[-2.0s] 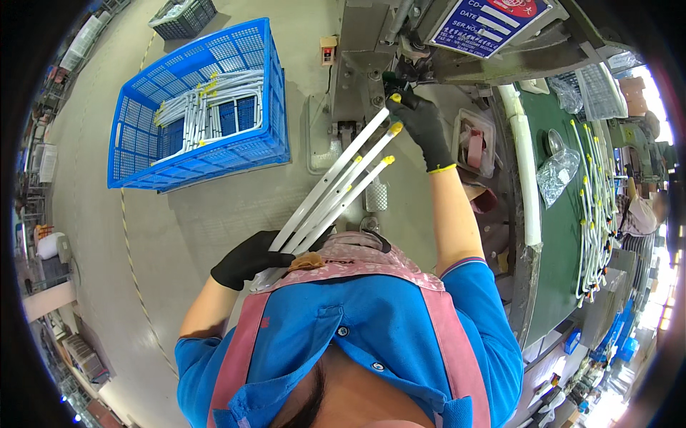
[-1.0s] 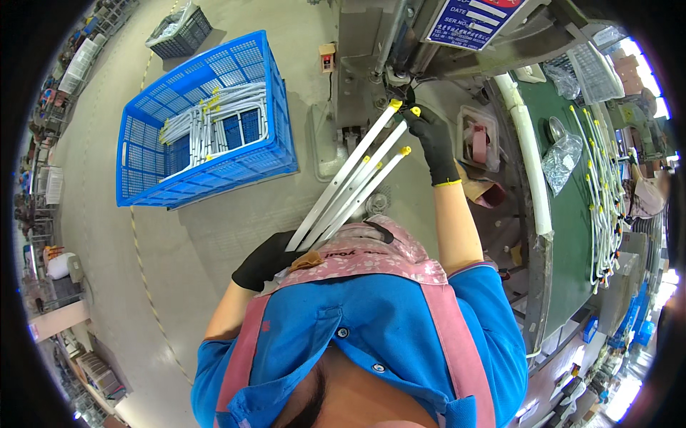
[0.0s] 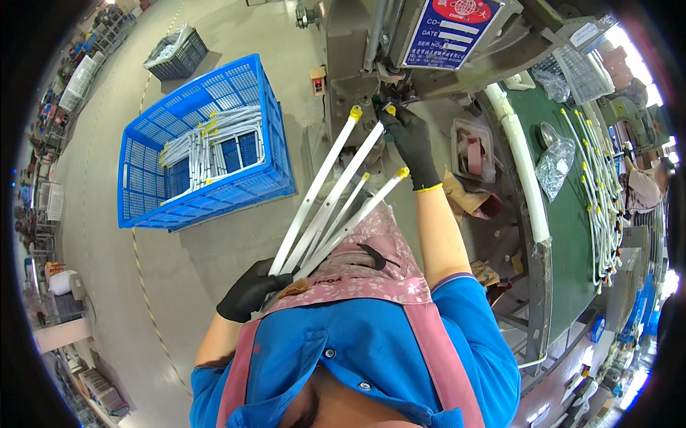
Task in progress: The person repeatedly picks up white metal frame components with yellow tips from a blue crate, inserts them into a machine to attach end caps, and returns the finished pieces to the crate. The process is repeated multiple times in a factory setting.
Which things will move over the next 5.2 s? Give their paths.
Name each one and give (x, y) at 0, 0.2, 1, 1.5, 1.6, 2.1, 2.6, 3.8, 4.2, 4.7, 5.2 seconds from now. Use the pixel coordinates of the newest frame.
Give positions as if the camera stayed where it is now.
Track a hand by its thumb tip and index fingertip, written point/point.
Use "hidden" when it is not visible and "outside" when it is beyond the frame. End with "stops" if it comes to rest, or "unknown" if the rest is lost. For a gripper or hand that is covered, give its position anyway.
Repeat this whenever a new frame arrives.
bundle of white U-shaped metal frames with yellow tips: (332, 198) (328, 204) (330, 205) (323, 195) (321, 189) (322, 198) (315, 199) (311, 214) (311, 216) (295, 231) (342, 281)
left hand: (288, 279)/(293, 271) (291, 274)/(296, 267) (292, 274)/(299, 267) (280, 282)/(284, 263) (280, 281)/(285, 266) (290, 275)/(294, 261) (292, 277)/(293, 261) (282, 270)/(288, 260) (293, 280)/(296, 263) (332, 281)/(318, 253) (394, 381)/(362, 365)
right hand: (384, 116)/(385, 112) (380, 124)/(381, 124) (398, 166)/(396, 157) (398, 129)/(399, 118) (390, 121)/(394, 110) (393, 123)/(397, 112) (388, 118)/(389, 108) (381, 128)/(387, 136) (387, 169)/(387, 170) (388, 209)/(382, 209) (398, 289)/(397, 294)

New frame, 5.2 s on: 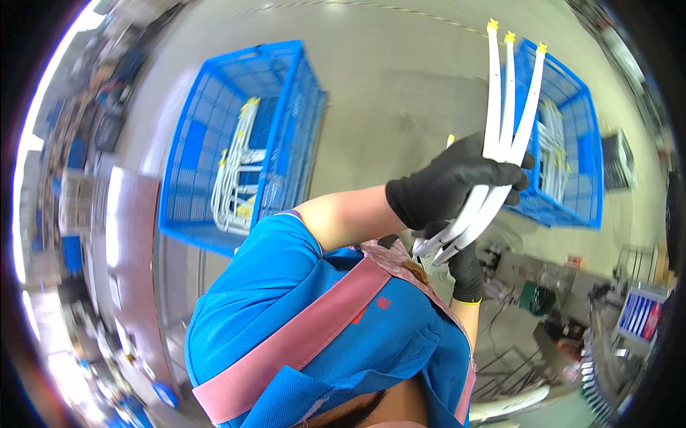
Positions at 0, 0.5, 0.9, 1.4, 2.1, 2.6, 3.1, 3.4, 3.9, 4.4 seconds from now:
bundle of white U-shaped metal frames with yellow tips: (488, 193) (238, 220) (206, 223) (220, 227) (229, 172) (229, 172) hidden hidden hidden hidden
bundle of white U-shaped metal frames with yellow tips: hidden hidden hidden hidden hidden hidden hidden (549, 121) (528, 131) (561, 108)
left hand: (516, 177)/(530, 163) (111, 181)/(142, 143) (125, 213)/(134, 200) (176, 225)/(178, 224) (279, 194)/(276, 190) (366, 160)/(367, 159) (481, 120)/(481, 119) (528, 123)/(530, 122) (509, 128)/(514, 120) (544, 103)/(544, 102)
right hand: (450, 236)/(434, 233) (315, 241)/(316, 229) (234, 225)/(235, 212) (229, 232)/(222, 220) (370, 207)/(378, 203) (445, 221)/(448, 221) (509, 185)/(521, 188) (509, 171)/(515, 172) stops

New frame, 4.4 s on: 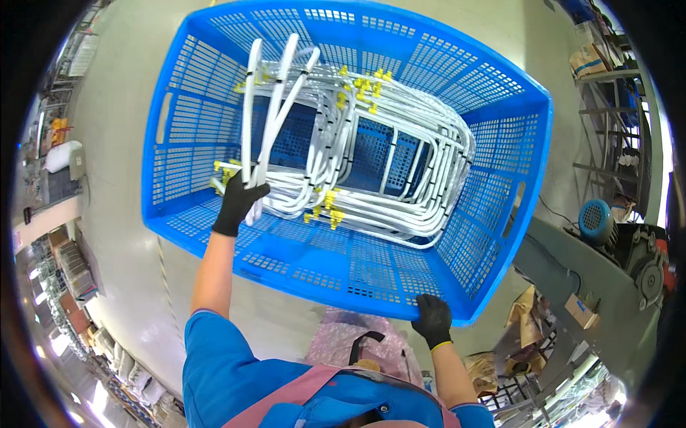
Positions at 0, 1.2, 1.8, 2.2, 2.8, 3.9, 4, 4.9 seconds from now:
bundle of white U-shaped metal frames with yellow tips: (265, 128) outside outside outside outside outside outside outside
left hand: (267, 187)/(261, 174) outside outside outside outside outside outside outside
right hand: (417, 315)/(419, 299) (418, 417)/(404, 407) outside outside outside (531, 425)/(538, 416) (534, 420)/(541, 411) (557, 406)/(565, 394)

